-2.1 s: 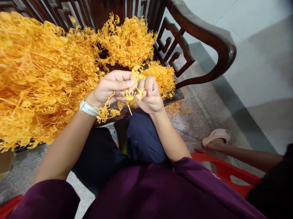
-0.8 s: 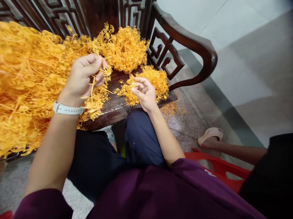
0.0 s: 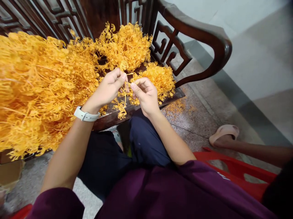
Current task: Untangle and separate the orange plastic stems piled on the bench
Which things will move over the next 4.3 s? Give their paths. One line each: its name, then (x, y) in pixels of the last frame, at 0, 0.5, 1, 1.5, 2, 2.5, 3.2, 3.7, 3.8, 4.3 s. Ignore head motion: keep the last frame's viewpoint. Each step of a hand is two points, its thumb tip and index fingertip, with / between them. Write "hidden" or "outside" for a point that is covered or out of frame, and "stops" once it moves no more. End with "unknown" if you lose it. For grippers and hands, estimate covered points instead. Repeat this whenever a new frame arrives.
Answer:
orange branching plastic stem: (125, 88) (126, 93) (133, 92) (104, 83) (106, 88) (119, 86) (111, 80) (91, 84) (88, 85) (77, 91)
left hand: (132, 72)/(127, 83) (144, 75)/(134, 79) (134, 55)/(134, 79) (100, 40)/(102, 65) (125, 73)/(112, 82) (124, 88)/(118, 92) (116, 83)/(114, 88) (61, 28)/(89, 60) (61, 20)/(87, 60) (12, 13)/(50, 50)
right hand: (131, 82)/(134, 86) (140, 83)/(138, 88) (149, 82)/(145, 88) (140, 79)/(142, 83) (139, 83)/(143, 82) (136, 81)/(133, 83) (142, 91)/(142, 92) unknown

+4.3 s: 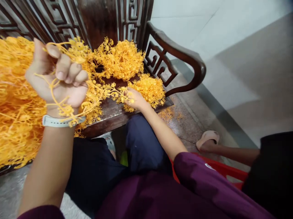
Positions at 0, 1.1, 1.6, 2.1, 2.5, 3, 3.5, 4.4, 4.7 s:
orange branching plastic stem: (78, 97) (122, 101) (117, 95) (112, 106) (105, 102) (109, 95) (106, 105) (103, 110) (108, 107)
left hand: (28, 27)/(59, 60) (122, 76)/(118, 93) (130, 90)/(128, 93) (121, 89)/(112, 95) (105, 76)/(110, 79) (111, 76)/(113, 81) (113, 85)/(101, 91) (108, 79)/(104, 81) (103, 78)/(100, 79)
right hand: (125, 98)/(124, 97) (129, 82)/(129, 86) (128, 79)/(130, 86) (129, 82)/(133, 89) (121, 72)/(125, 76) (115, 74)/(122, 85) (116, 73)/(122, 87) (139, 67)/(141, 78) (144, 73)/(148, 76)

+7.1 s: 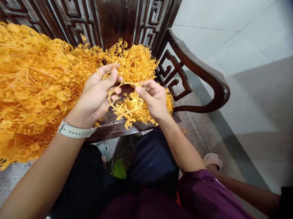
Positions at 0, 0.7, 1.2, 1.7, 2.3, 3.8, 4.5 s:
orange branching plastic stem: (123, 91) (170, 66) (128, 91) (123, 87) (127, 93) (157, 83) (136, 94)
left hand: (119, 69)/(117, 66) (120, 91)/(117, 93) (121, 77)/(119, 83) (119, 81)/(112, 69) (111, 78)/(109, 82) (124, 99)/(125, 92) (128, 100)/(126, 102)
right hand: (136, 87)/(137, 89) (166, 75)/(156, 82) (126, 108)/(130, 109) (128, 104)/(131, 106) (133, 106)/(137, 108) (161, 80)/(162, 85) (125, 101)/(127, 99)

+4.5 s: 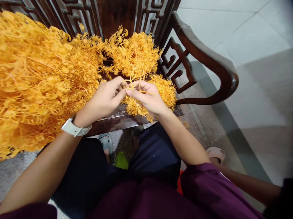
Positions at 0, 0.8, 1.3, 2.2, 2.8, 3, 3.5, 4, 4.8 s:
orange branching plastic stem: (136, 84) (140, 85) (151, 83) (158, 71) (142, 83) (139, 86) (133, 86) (136, 83) (136, 86)
left hand: (128, 91)/(127, 93) (138, 85)/(130, 90) (143, 91)/(131, 93) (136, 98)/(138, 95) (132, 72)/(136, 83) (135, 83)/(134, 83) (131, 80)/(127, 80) (130, 79)/(125, 73) (129, 75)/(118, 71)
right hand: (125, 91)/(128, 90) (129, 95)/(132, 99) (144, 89)/(144, 97) (146, 74)/(146, 81) (130, 94)/(140, 91) (129, 99)/(139, 95) (134, 93)/(138, 94) (140, 81)/(143, 90) (138, 86)/(143, 92)

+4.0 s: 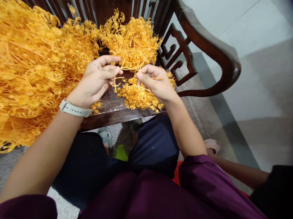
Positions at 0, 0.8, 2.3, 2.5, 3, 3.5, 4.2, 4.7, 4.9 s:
orange branching plastic stem: (133, 73) (133, 75) (139, 69) (159, 52) (150, 73) (150, 68) (159, 55) (140, 69) (138, 69)
left hand: (126, 68)/(121, 62) (125, 64)/(113, 60) (124, 74)/(123, 75) (114, 70)/(108, 73) (134, 79)/(127, 87) (140, 79)/(127, 90) (129, 87)/(129, 75) (135, 73)/(129, 73) (135, 82)/(127, 73)
right hand: (137, 69)/(140, 80) (134, 75)/(141, 82) (137, 68)/(142, 80) (146, 62)/(152, 72) (139, 62)/(146, 78) (142, 52)/(145, 73) (140, 50)/(143, 71) (128, 58)/(137, 76) (128, 59)/(137, 75)

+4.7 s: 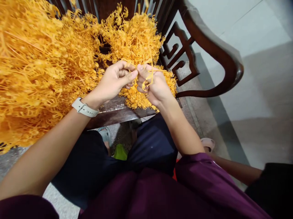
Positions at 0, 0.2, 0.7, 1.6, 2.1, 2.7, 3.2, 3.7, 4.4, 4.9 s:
orange branching plastic stem: (147, 67) (145, 67) (144, 66) (160, 58) (152, 68) (146, 67) (135, 87) (165, 57) (177, 51) (167, 49)
left hand: (141, 71)/(135, 71) (141, 81)/(133, 71) (140, 79)/(132, 68) (135, 79)/(137, 84) (140, 71)/(133, 80) (132, 61)/(121, 72) (142, 75)/(131, 70) (130, 72)/(128, 77) (149, 87)/(143, 93) (149, 98)/(144, 102)
right hand: (137, 55)/(143, 75) (136, 56)/(143, 74) (139, 58)/(146, 72) (150, 53)/(156, 69) (143, 63)/(150, 73) (139, 65)/(145, 78) (139, 87)/(142, 93) (148, 62)/(149, 69) (161, 62)/(163, 51) (145, 71)/(151, 48)

